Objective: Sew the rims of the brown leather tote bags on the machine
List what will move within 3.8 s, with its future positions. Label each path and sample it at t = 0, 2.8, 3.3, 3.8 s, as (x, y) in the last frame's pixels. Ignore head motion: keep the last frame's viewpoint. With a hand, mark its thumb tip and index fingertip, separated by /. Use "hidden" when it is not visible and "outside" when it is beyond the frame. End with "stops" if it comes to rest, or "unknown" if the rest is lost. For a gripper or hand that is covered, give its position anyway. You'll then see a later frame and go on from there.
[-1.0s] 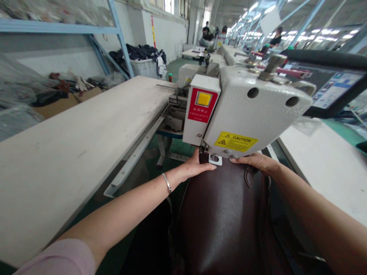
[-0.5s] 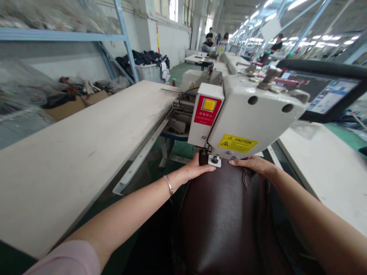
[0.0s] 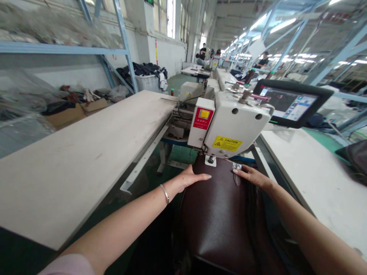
brown leather tote bag: (221, 214) outside stops

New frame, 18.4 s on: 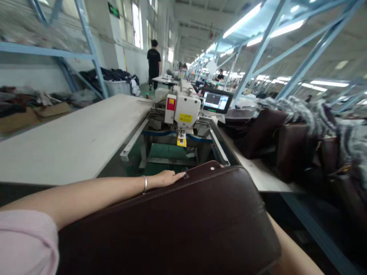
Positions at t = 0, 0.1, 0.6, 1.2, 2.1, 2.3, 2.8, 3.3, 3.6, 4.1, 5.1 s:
brown leather tote bag: (178, 225) (170, 221) (138, 203) (164, 195) (172, 165) (173, 161) (168, 162) (171, 160) (170, 163) (171, 163) (164, 163)

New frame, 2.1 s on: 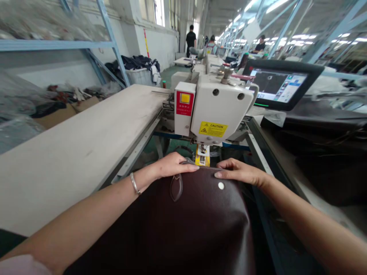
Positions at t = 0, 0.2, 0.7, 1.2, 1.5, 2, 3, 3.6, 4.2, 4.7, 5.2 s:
brown leather tote bag: (181, 225) (184, 210) (177, 205) (181, 210) (179, 215) (181, 209) (172, 199) (174, 196) (174, 196) (174, 193) (171, 195)
left hand: (197, 169)/(183, 174) (194, 158)/(184, 163) (183, 161)/(174, 165) (184, 166)/(169, 170) (183, 165)/(166, 171) (174, 153)/(175, 153) (184, 149)/(180, 151) (183, 143)/(183, 142) stops
right hand: (217, 174)/(226, 178) (222, 162)/(227, 166) (214, 163)/(215, 162) (210, 173)/(201, 174) (212, 181)/(210, 188) (219, 172)/(221, 175) (213, 157)/(215, 151) (212, 151)/(213, 147) (211, 153)/(214, 146) stops

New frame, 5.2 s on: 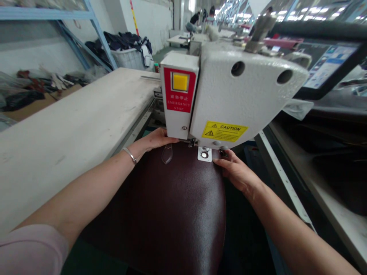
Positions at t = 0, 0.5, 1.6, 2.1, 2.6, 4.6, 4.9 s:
brown leather tote bag: (166, 210) (166, 211) (167, 208) (168, 210) (167, 209) (221, 241) (221, 216)
right hand: (212, 159)/(217, 149) (212, 160)/(216, 150) (211, 157)/(214, 146) (211, 157)/(214, 149) (209, 167)/(212, 163) (231, 182)/(240, 191) (228, 156)/(234, 165)

